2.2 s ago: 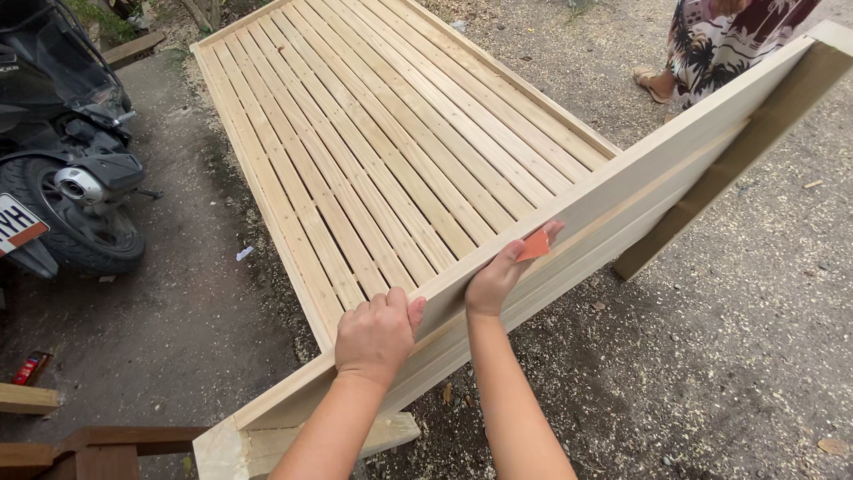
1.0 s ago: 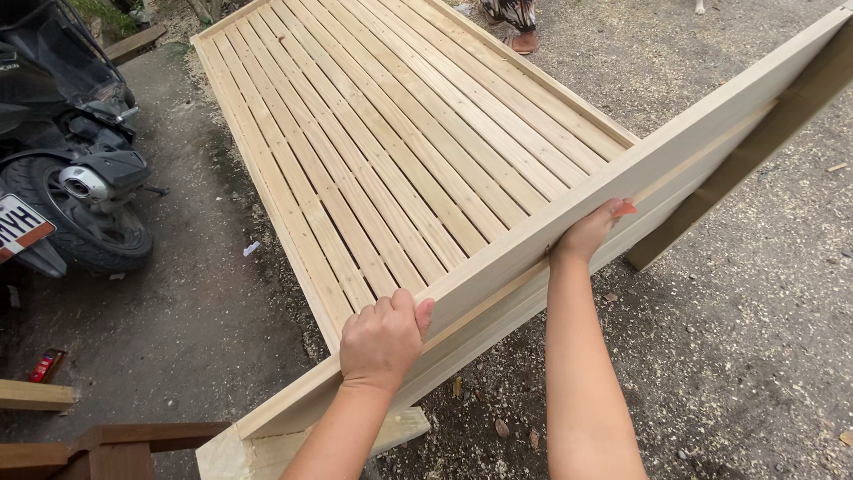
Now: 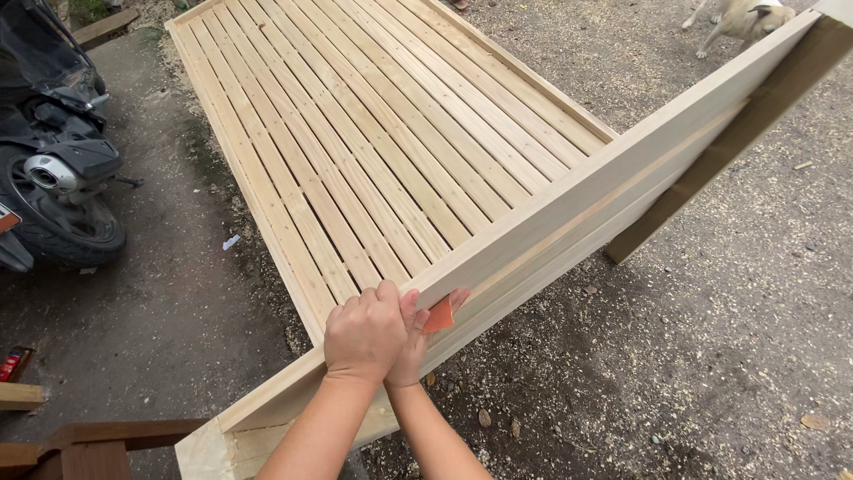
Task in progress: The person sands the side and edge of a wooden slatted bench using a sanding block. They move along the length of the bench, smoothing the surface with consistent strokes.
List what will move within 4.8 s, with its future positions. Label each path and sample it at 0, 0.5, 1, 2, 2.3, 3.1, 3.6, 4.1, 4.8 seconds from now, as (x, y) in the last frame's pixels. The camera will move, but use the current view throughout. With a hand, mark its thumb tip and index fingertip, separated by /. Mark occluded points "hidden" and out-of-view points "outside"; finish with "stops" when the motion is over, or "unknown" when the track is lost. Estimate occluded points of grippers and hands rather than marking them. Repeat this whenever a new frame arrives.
orange sandpaper with white backing: (439, 316) (603, 205) (573, 215) (567, 216) (529, 237) (558, 198) (476, 277) (471, 287) (439, 315)
right hand: (439, 295)/(477, 275) (600, 191)/(606, 177) (569, 203)/(595, 191) (553, 212)/(578, 196) (517, 231)/(554, 210) (541, 197)/(577, 167) (472, 262)/(511, 236) (467, 267)/(509, 244) (444, 290)/(485, 267)

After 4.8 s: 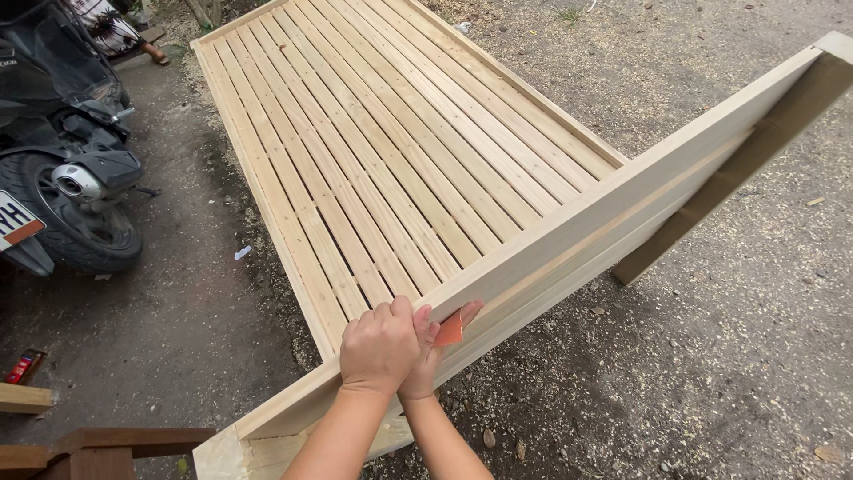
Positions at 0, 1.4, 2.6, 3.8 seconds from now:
orange sandpaper with white backing: (449, 331) (456, 317) (437, 309) (411, 358)
left hand: (426, 306)/(400, 322) (426, 306)/(400, 322) (261, 390)/(260, 399) (256, 387)/(268, 399)
right hand: (455, 306)/(495, 285) (462, 297)/(503, 272) (416, 302)/(464, 275) (413, 341)/(449, 321)

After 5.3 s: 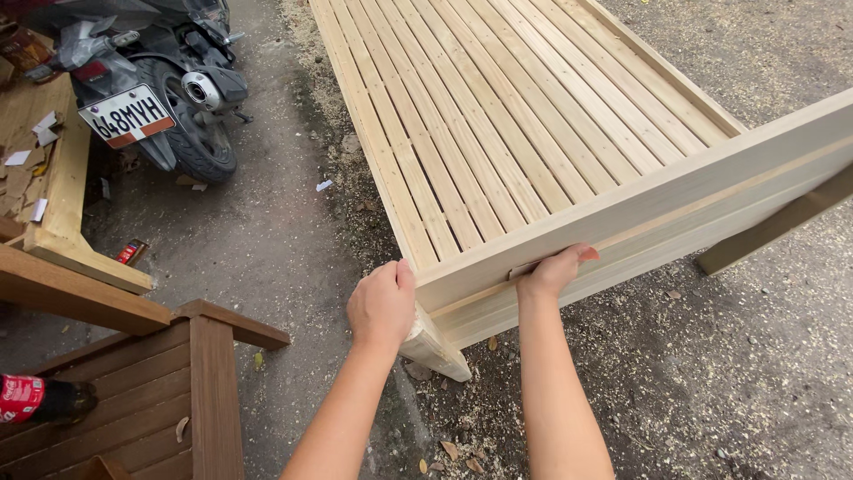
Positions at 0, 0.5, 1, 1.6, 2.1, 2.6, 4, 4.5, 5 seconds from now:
orange sandpaper with white backing: (530, 268) (548, 263) (526, 268) (544, 263) (539, 258) (527, 268) (613, 232) (620, 225) (626, 215)
left hand: (404, 262)/(401, 281) (403, 262)/(401, 280) (403, 262)/(401, 282) (402, 263)/(399, 281) (403, 264)/(401, 282) (404, 263)/(401, 282) (407, 264)/(382, 237) stops
right hand: (586, 241)/(566, 222) (589, 239)/(566, 220) (581, 243)/(568, 228) (538, 251)/(567, 247) (529, 254)/(564, 245) (530, 253)/(571, 247) (598, 230)/(625, 222) (604, 220)/(634, 212) (607, 209)/(643, 201)

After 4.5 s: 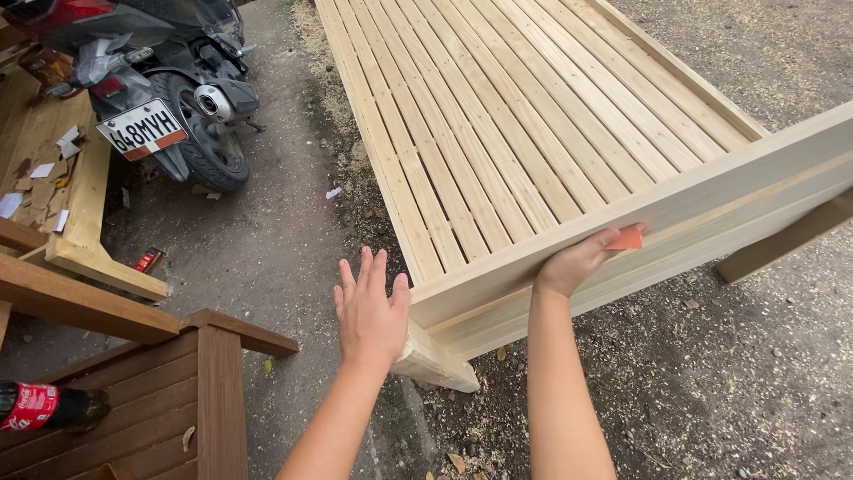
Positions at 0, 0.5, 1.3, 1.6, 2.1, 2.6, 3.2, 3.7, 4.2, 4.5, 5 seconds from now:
orange sandpaper with white backing: (624, 239) (629, 230) (530, 281) (582, 263) (633, 226) (557, 235) (540, 241) (502, 260) (456, 277) stops
left hand: (401, 280)/(379, 253) (402, 280)/(381, 254) (404, 276)/(385, 254) (407, 273)/(393, 261) (396, 278)/(371, 255) (387, 281)/(365, 261) (376, 282)/(358, 265) (374, 282)/(358, 267) (375, 285)/(363, 271) stops
right hand: (606, 234)/(638, 224) (607, 223)/(647, 214) (474, 273)/(483, 231) (514, 257)/(522, 218) (598, 233)/(601, 180) (568, 247)/(546, 205) (535, 253)/(505, 232) (478, 283)/(438, 257) (437, 299)/(411, 264) (427, 301)/(398, 268) (435, 290)/(404, 263)

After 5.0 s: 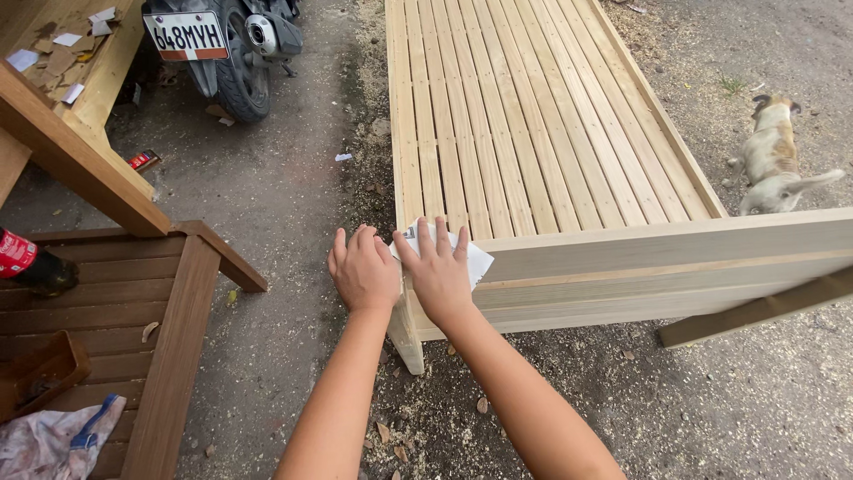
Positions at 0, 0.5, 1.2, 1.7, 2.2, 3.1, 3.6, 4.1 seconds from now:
orange sandpaper with white backing: (444, 255) (443, 266) (525, 267) (526, 259) (537, 250) (456, 257) (457, 262) (450, 273)
left hand: (379, 238)/(371, 229) (378, 240)/(373, 232) (375, 242)/(372, 235) (385, 244)/(383, 240) (383, 245)/(382, 243) (365, 259)/(360, 237) (376, 257)/(355, 223) (373, 261)/(360, 231)
right hand: (426, 260)/(407, 228) (422, 265)/(416, 231) (503, 276)/(479, 250) (497, 266)/(469, 249) (515, 261)/(486, 245) (455, 277)/(420, 259) (457, 277)/(423, 257) (452, 283)/(418, 267)

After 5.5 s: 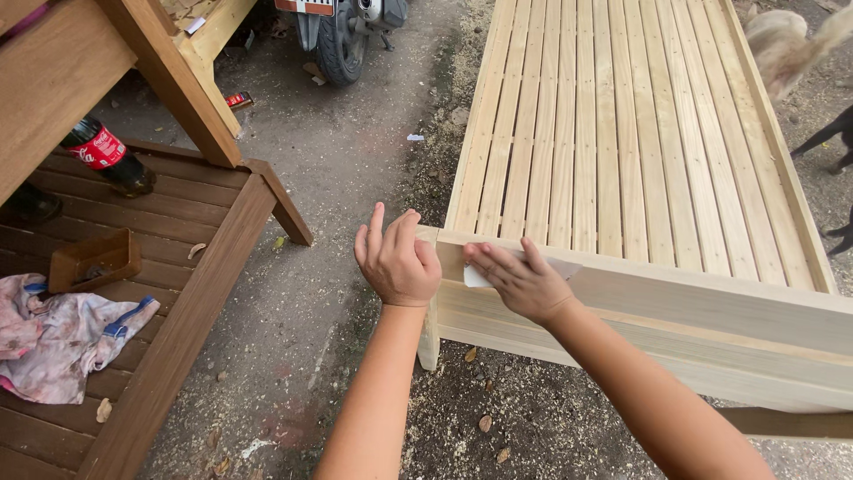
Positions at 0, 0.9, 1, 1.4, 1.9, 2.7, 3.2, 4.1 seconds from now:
orange sandpaper with white backing: (509, 269) (600, 295) (563, 290) (585, 301) (568, 300) (486, 289) (496, 292) (486, 263)
right hand: (496, 276)/(464, 249) (572, 298)/(533, 279) (537, 293)/(500, 273) (554, 302)/(518, 284) (539, 307)/(503, 288) (477, 298)/(450, 275) (487, 297)/(456, 276) (468, 272)/(443, 249)

